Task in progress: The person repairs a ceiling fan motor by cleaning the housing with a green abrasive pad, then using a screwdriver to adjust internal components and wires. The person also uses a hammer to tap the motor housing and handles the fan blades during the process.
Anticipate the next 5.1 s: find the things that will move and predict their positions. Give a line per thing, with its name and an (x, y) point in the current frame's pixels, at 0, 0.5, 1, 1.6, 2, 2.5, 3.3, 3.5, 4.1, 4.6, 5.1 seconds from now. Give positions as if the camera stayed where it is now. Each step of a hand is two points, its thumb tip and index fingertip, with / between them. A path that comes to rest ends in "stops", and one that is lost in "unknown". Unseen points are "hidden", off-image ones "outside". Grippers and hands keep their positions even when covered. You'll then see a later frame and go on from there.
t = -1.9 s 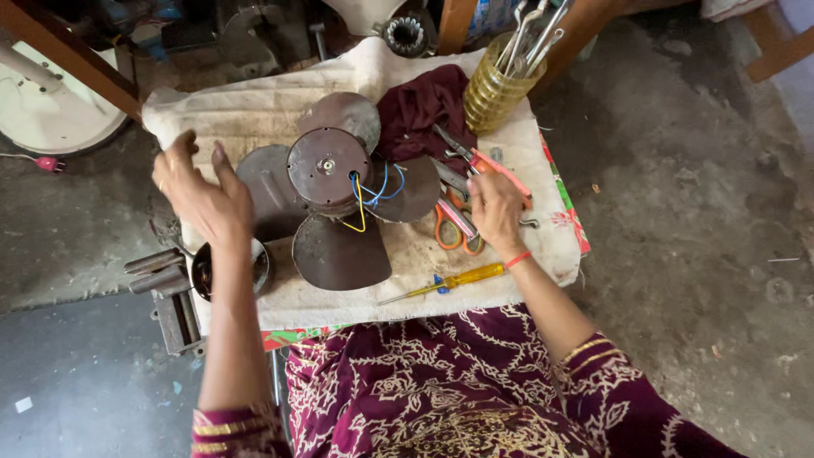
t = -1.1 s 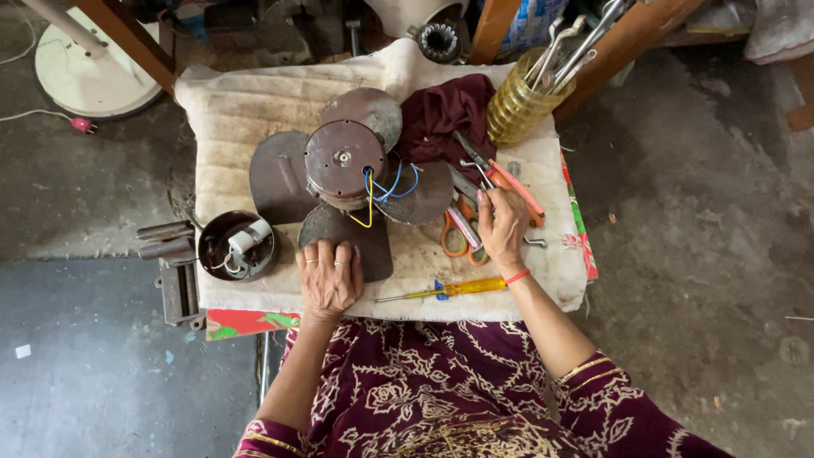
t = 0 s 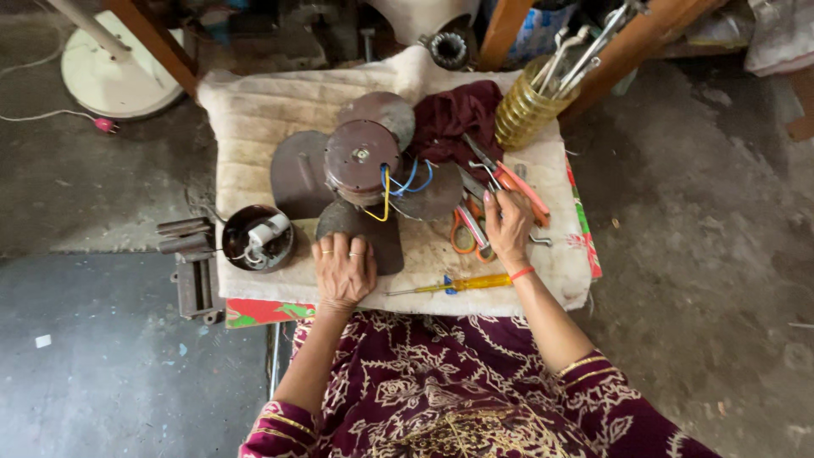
pink utility knife: (473, 228) (469, 225) (498, 219) (488, 224) (487, 224) (488, 223) (483, 225) stops
right hand: (486, 193)/(496, 210) (452, 226)/(478, 205) (496, 199)/(500, 208) (482, 203)/(498, 209) (481, 204)/(497, 211) (481, 203)/(495, 208) stops

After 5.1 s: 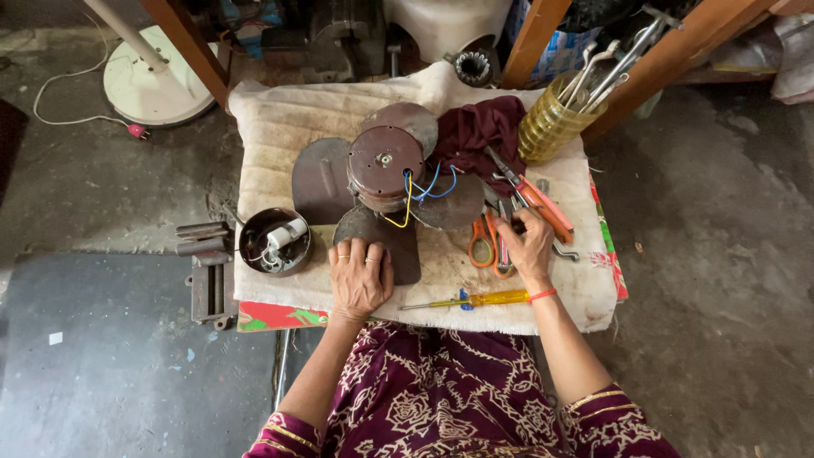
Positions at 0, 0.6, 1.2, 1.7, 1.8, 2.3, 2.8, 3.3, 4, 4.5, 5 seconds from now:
metal punch rod: hidden hidden hidden hidden hidden (535, 169) (547, 172) (386, 187) (376, 109) (380, 104) (380, 101)
left hand: (388, 256)/(381, 246) (388, 256)/(381, 247) (388, 256)/(381, 246) (388, 255)/(381, 246) (388, 255)/(381, 246) (388, 254)/(380, 245) (404, 258)/(390, 235) (414, 204)/(414, 214) (394, 122)/(399, 117) stops
right hand: (496, 219)/(510, 224) (523, 209)/(515, 223) (574, 230)/(587, 212) (519, 215)/(540, 190) (513, 204)/(539, 180) (546, 176)/(549, 169) (572, 194)/(569, 181) (504, 198)/(507, 178) (502, 197)/(506, 201) stops

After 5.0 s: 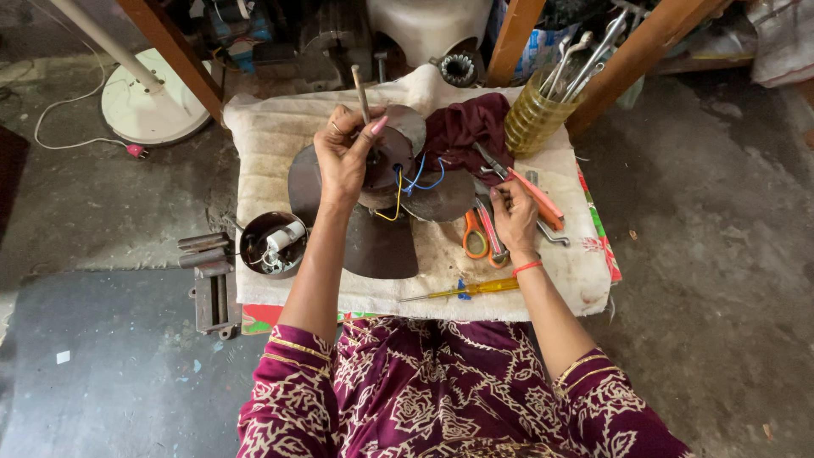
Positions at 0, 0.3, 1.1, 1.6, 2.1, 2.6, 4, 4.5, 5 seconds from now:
metal punch rod: (364, 104) (362, 103) (359, 105) (371, 111) (371, 113) (375, 113) (384, 89) (275, 152) (307, 391)
orange-handled pliers: (519, 182) (519, 182) (512, 183) (461, 79) (380, 90) (387, 72) (385, 127) (495, 150) (495, 185)
left hand: (383, 124)/(380, 114) (382, 123)/(379, 109) (377, 127)/(378, 117) (387, 135)/(384, 126) (387, 134)/(385, 130) (388, 132)/(386, 129) (384, 135)/(384, 128) (309, 180)/(311, 177) (315, 400)/(299, 388)
right hand: (493, 190)/(497, 193) (493, 188)/(497, 190) (510, 206)/(535, 185) (481, 128)/(489, 57) (449, 101)/(403, 62) (462, 87)/(427, 58) (443, 140)/(385, 115) (516, 186)/(507, 139) (496, 197)/(505, 180)

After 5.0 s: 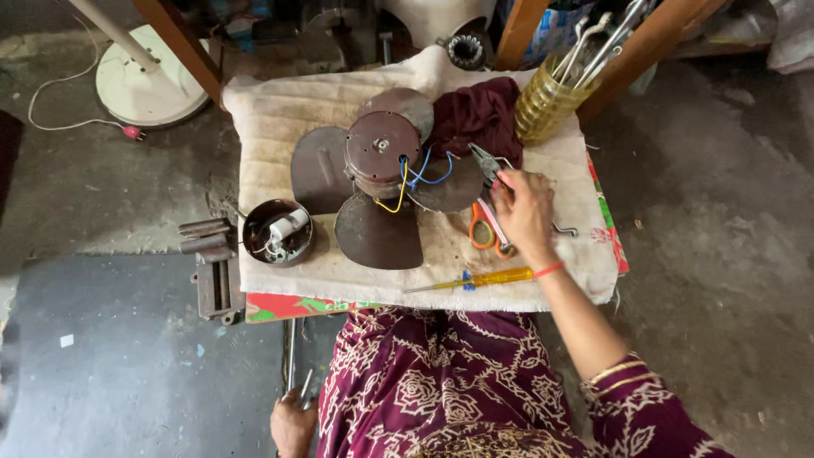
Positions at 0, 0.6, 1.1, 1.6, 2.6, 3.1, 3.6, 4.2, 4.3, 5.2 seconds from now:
metal punch rod: (305, 385) hidden hidden hidden hidden (408, 276) (309, 243) (320, 224) (321, 225) (307, 196)
orange-handled pliers: (496, 178) (491, 174) (495, 175) (496, 171) (526, 169) stops
wooden-handled hammer: hidden hidden hidden (271, 425) (589, 203) (505, 139) (504, 173) stops
left hand: (314, 394)/(298, 383) (337, 381)/(349, 382) (332, 392)/(323, 400) (312, 428)/(297, 434) (579, 249)/(564, 226) (425, 293)/(420, 303) (340, 239)/(335, 253) (363, 221)/(346, 234) (360, 219)/(349, 231) (355, 215)/(340, 197)
right hand: (495, 188)/(505, 171) (497, 195)/(498, 182) (498, 191)/(498, 176) (499, 190)/(502, 180) (586, 206)/(575, 192) (486, 140)/(510, 150) (435, 172)/(435, 162) (434, 180)/(449, 165) (444, 181)/(450, 157) (456, 198)/(454, 190)

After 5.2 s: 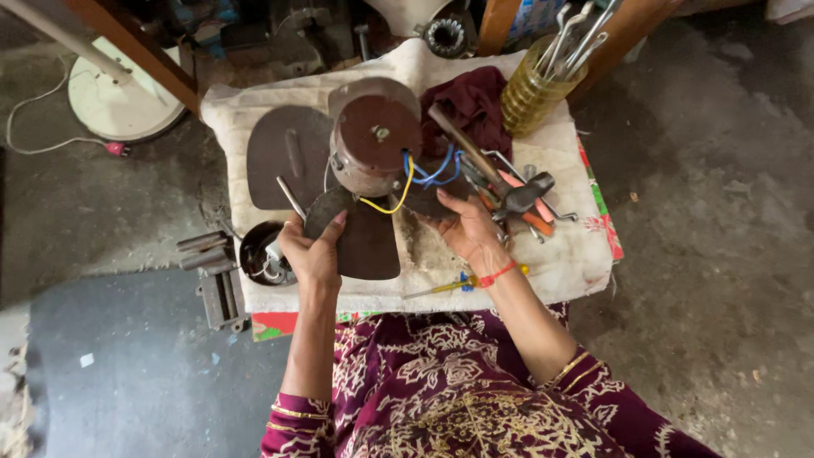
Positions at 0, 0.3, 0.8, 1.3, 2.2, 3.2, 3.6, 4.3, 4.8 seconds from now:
brown fan motor with blades: (374, 150) (363, 175) (381, 180) (413, 175) (444, 157) (433, 173) (439, 172) (440, 180) (471, 165)
metal punch rod: (293, 201) (290, 226) (297, 220) (336, 194) (377, 165) (379, 205) (352, 248) (385, 251) (413, 235)
left hand: (343, 217)/(326, 200) (340, 240)/(326, 229) (347, 238)/(331, 229) (372, 223)/(357, 218) (395, 197)/(383, 199) (407, 216)/(395, 222) (339, 218)/(347, 218) (374, 185)/(381, 179) (426, 158)/(433, 159)
right hand: (444, 191)/(441, 183) (438, 212)/(433, 199) (443, 225)/(435, 215) (453, 235)/(437, 255) (460, 191)/(470, 104) (462, 172)/(474, 122) (471, 169)/(480, 125) (478, 183)/(480, 132) (528, 168)/(513, 113)

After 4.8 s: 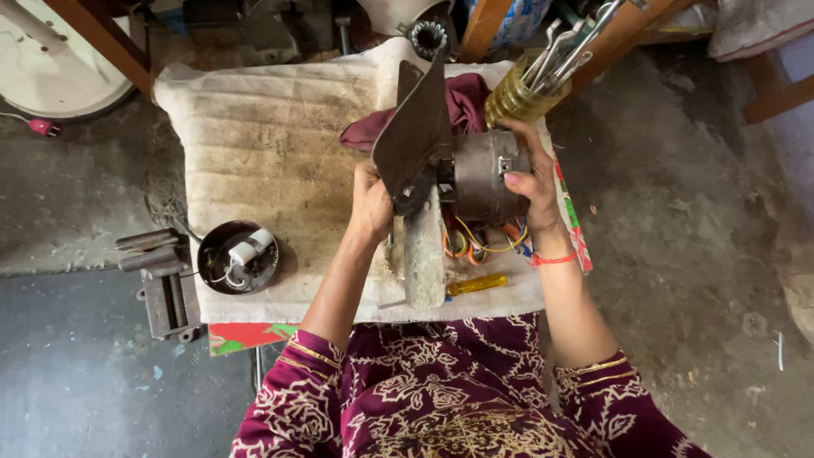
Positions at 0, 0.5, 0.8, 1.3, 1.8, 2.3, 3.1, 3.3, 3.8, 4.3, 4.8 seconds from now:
brown fan motor with blades: (458, 174) (458, 175) (452, 179) (445, 183) (438, 174) (423, 175) (427, 175) (414, 178) (389, 211) (385, 208) (361, 192)
metal punch rod: (390, 242) hidden hidden hidden hidden hidden hidden hidden hidden (168, 185) (246, 186)
left hand: (408, 163)/(414, 165) (404, 161)/(414, 162) (388, 157)/(388, 135) (380, 158)/(370, 138) (367, 149)/(369, 134) (355, 158)/(354, 144) (358, 157)/(350, 141) (349, 165)/(345, 145) (276, 179)/(282, 167) (177, 163)/(205, 169) (276, 175)/(236, 170)
right hand: (515, 181)/(499, 124) (512, 171)/(497, 126) (506, 202)/(506, 126) (494, 201)/(508, 140) (465, 214)/(499, 130) (455, 182)/(474, 143) (461, 200)/(483, 131) (444, 206)/(476, 134) (391, 239)/(446, 167) (385, 239)/(443, 168) (351, 225)/(405, 146)

